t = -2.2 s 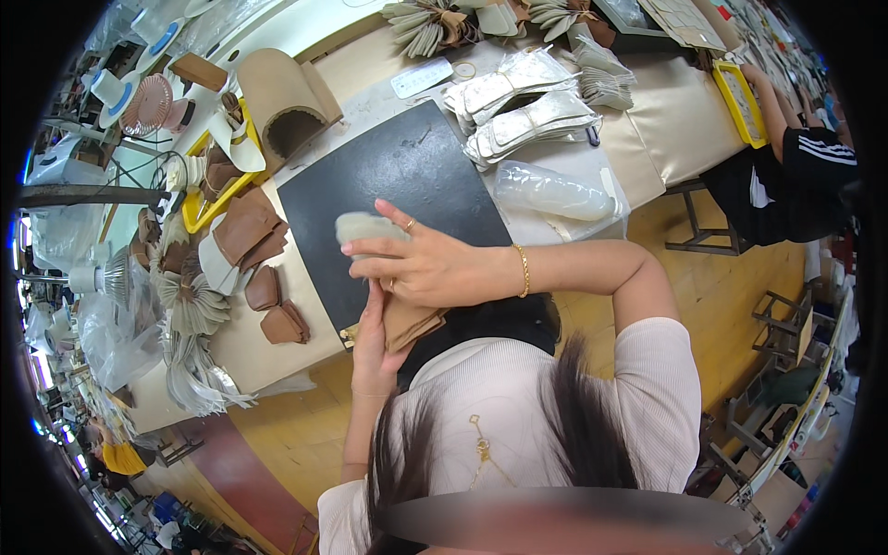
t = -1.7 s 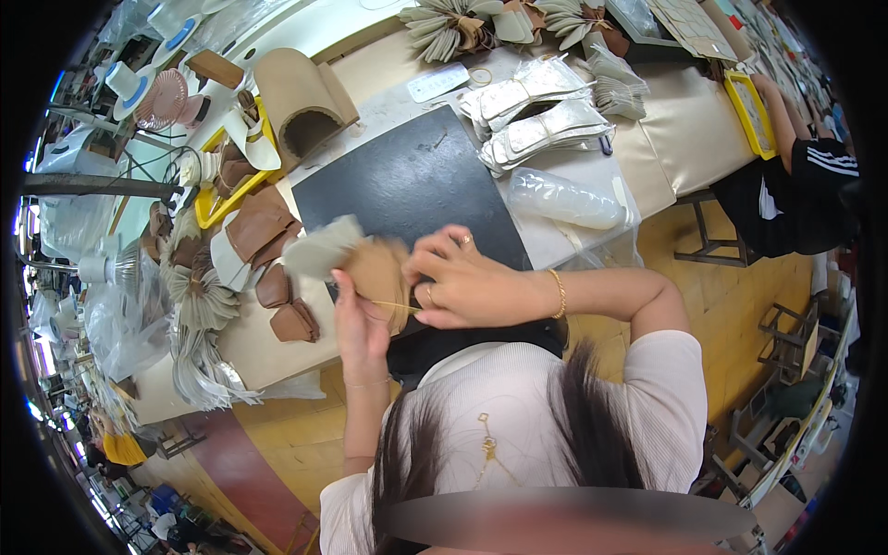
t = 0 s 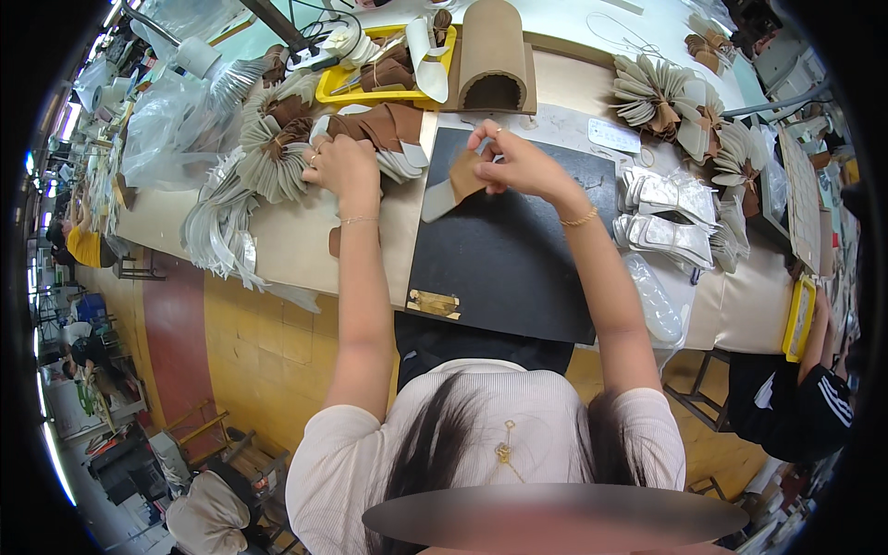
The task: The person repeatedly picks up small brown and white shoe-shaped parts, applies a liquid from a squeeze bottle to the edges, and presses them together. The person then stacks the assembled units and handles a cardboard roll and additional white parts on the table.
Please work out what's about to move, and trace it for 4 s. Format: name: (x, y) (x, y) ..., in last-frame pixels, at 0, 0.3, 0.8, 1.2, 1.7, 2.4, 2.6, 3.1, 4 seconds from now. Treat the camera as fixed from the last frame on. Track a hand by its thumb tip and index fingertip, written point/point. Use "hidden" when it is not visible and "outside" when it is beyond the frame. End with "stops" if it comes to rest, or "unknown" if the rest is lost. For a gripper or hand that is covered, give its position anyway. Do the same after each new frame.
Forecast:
thick stack of brown and white shoe parts: (355, 130) (329, 156) (314, 209) (495, 220) (500, 233) (519, 186) (499, 157) (516, 161) (516, 161)
single brown and white shoe part: (457, 185) (511, 195) (542, 250) (615, 245) (548, 184) (524, 139) hidden hidden hidden
small stack of brown and white shoe parts: hidden hidden hidden hidden hidden hidden hidden (384, 127) (401, 148)
left hand: (362, 142)/(343, 145) (321, 162)/(313, 167) (296, 221)/(291, 202) (469, 209)/(471, 195) (466, 241)/(478, 228) (499, 186)/(513, 180) (495, 186)/(512, 185) (409, 146)/(368, 137) (398, 158)/(365, 132)
right hand: (479, 170)/(480, 168) (529, 214)/(515, 204) (534, 232)/(523, 223) (598, 204)/(584, 195) (544, 164)/(542, 147) (529, 139)/(537, 131) (495, 152)/(502, 131) (446, 334)/(332, 413) (446, 358)/(258, 432)

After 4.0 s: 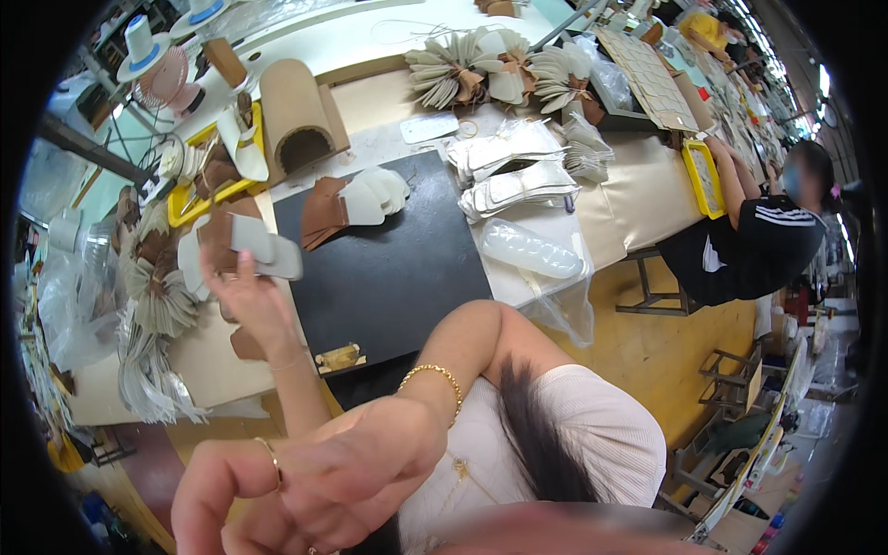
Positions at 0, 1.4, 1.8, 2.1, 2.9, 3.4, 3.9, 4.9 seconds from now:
clear plastic squeeze bottle: (531, 250) (531, 250) (531, 250) (510, 246) (422, 296) (432, 243) (424, 266) (439, 244)
small stack of brown and white shoe parts: (247, 244) (373, 293) (400, 290) (392, 285) (391, 300) (398, 293) (400, 293) (394, 308)
left hand: (247, 254)/(214, 245) (378, 319)/(352, 298) (393, 287)/(388, 280) (377, 289)/(373, 275) (392, 293)/(388, 283) (392, 293)/(388, 284) (391, 293)/(388, 283) (378, 317)/(383, 311)
right hand: (229, 410)/(169, 500) (395, 299)/(388, 283) (443, 274)/(442, 256) (529, 269)/(534, 218) (423, 306)/(421, 263) (431, 258)/(451, 232) (425, 274)/(446, 242) (436, 265)/(457, 227)

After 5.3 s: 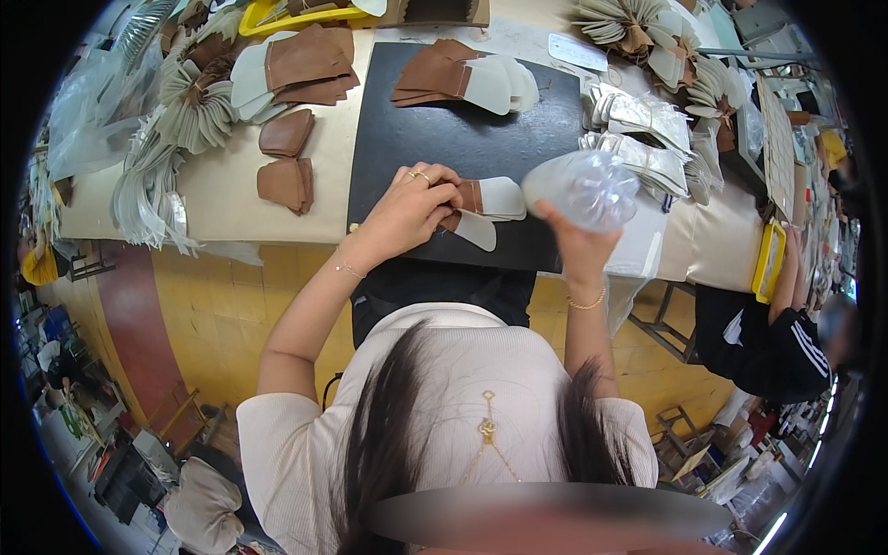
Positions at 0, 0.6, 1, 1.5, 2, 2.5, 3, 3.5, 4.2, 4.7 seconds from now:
clear plastic squeeze bottle: (583, 190) (520, 159) (632, 172) (533, 232) (594, 178) (579, 199) (655, 191) (640, 184) (559, 204) (577, 167)
small stack of brown and white shoe parts: (461, 216) (470, 227) (476, 222) (469, 235) (473, 229) (477, 228) (494, 221) (220, 168) (219, 177) (219, 177)
thin stack of brown and white shoe parts: hidden hidden hidden hidden hidden hidden (493, 199) (493, 199) (473, 207) (479, 208)
left hand: (446, 213)/(453, 207) (454, 218)/(461, 213) (463, 215)/(470, 211) (454, 219)/(467, 217) (459, 221)/(470, 216) (456, 218)/(473, 213) (460, 216)/(480, 204) (221, 168)/(188, 165) (468, 214)/(466, 190) (468, 216)/(470, 197)
right hand: (521, 203)/(560, 171) (484, 184)/(521, 152) (575, 172)/(610, 162) (492, 235)/(524, 190) (543, 189)/(573, 173) (547, 204)/(582, 181) (632, 189)/(661, 174) (625, 185)/(649, 165) (518, 202)/(554, 169) (516, 188)/(553, 155)

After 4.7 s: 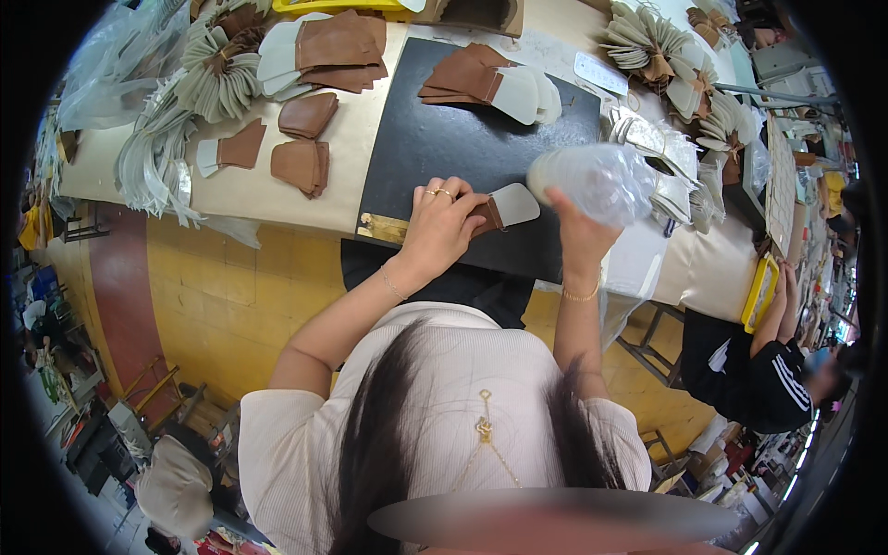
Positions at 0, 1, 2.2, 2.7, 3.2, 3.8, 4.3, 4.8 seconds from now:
clear plastic squeeze bottle: (592, 183) (612, 232) (549, 204) (593, 160) (657, 197) (651, 189) (653, 227) (667, 232)
thin stack of brown and white shoe parts: (493, 212) (488, 217) (485, 232) (497, 204) (447, 179) (221, 162) (219, 174) (219, 174)
fanned stack of brown and white shoe parts: hidden hidden hidden hidden hidden hidden (494, 97) (472, 196)
left hand: (479, 219)/(483, 201) (459, 233)/(465, 234) (464, 231)/(477, 222) (484, 224)/(490, 207) (452, 184)/(454, 167) (257, 127)/(216, 126) (480, 93)/(488, 73) (466, 187)/(461, 164)
right hand: (531, 196)/(570, 169) (540, 229)/(610, 183) (520, 203)/(546, 181) (550, 166)/(580, 161) (628, 188)/(657, 181) (614, 182)/(652, 170) (618, 222)/(662, 210) (642, 225)/(678, 206)

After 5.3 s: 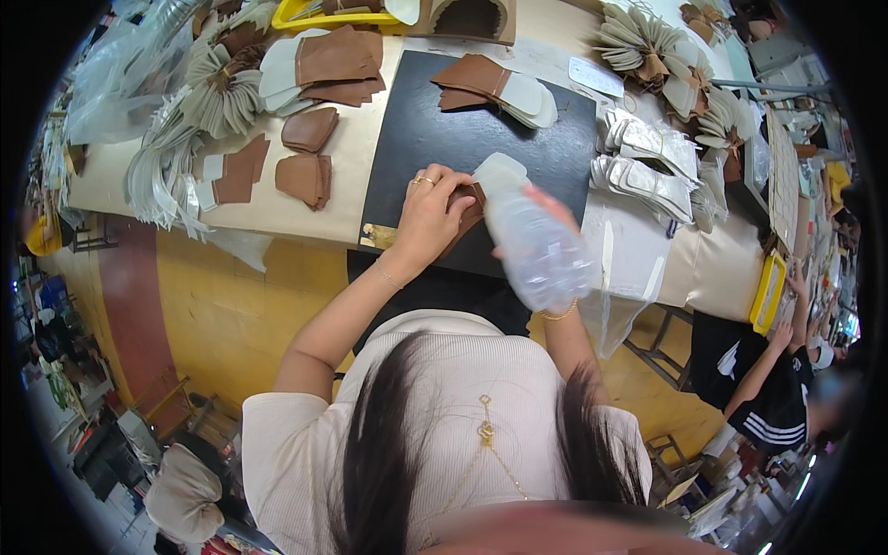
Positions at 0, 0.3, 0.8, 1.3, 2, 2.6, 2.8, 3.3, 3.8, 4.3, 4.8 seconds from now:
clear plastic squeeze bottle: (536, 246) (586, 245) (534, 199) (599, 132) (533, 197) (605, 116) (637, 155) (546, 176) (554, 123) (594, 123) (619, 146)
fanned stack of brown and white shoe parts: (480, 194) (480, 195) (470, 190) (482, 195) (469, 220) (478, 194) (480, 193) (471, 205) (476, 203) (481, 204) (484, 207)
left hand: (468, 200)/(468, 182) (472, 201)/(471, 180) (474, 200)/(471, 178) (470, 202)/(472, 185) (455, 211)/(463, 206) (463, 203)/(472, 174) (465, 204)/(477, 170) (458, 209)/(472, 202) (469, 215)/(473, 201) (473, 221)/(474, 208) (472, 219)/(475, 208)
right hand: (510, 233)/(535, 190) (525, 249)/(578, 191) (496, 204)/(533, 162) (545, 149)/(582, 136) (505, 194)/(517, 170) (546, 130)/(586, 113) (586, 155)/(628, 139) (505, 197)/(546, 151) (510, 147)/(543, 127) (528, 138)/(570, 116) (563, 153)/(595, 138)

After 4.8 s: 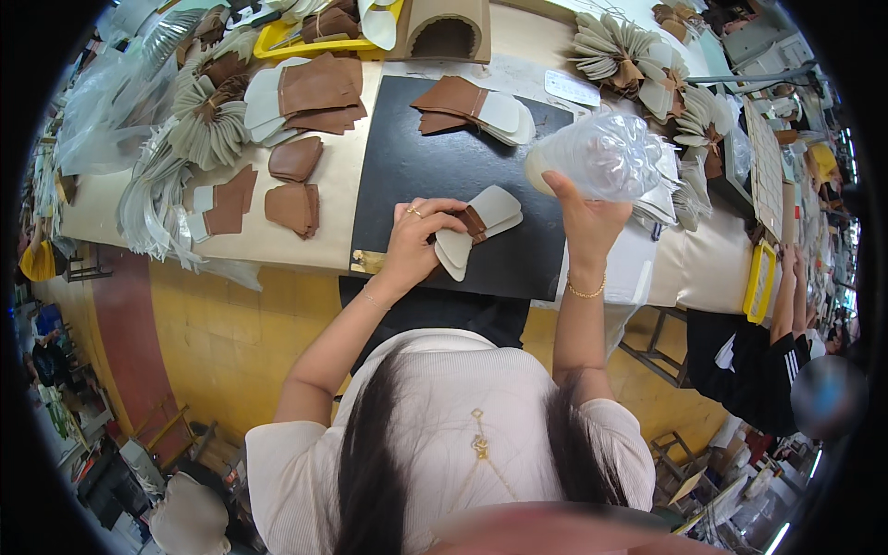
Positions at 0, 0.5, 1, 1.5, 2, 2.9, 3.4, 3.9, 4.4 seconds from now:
clear plastic squeeze bottle: (597, 157) (623, 194) (626, 206) (627, 214) (523, 238) (589, 162) (576, 221) (538, 224) (567, 179)
fanned stack of brown and white shoe parts: (469, 226) (477, 232) (479, 231) (479, 232) (464, 249) (479, 233) (472, 243) (466, 249) (478, 239)
left hand: (459, 239)/(461, 228) (464, 236)/(473, 209) (464, 232)/(471, 219) (459, 232)/(471, 219) (454, 233)/(462, 229) (461, 234)/(465, 226) (463, 240)/(469, 230) stops
right hand: (542, 169)/(573, 151) (572, 199)/(610, 179) (576, 214)/(620, 187) (579, 222)/(625, 193) (512, 235)/(532, 208) (545, 179)/(582, 165) (525, 238)/(552, 213) (509, 233)/(541, 209) (525, 199)/(561, 180)

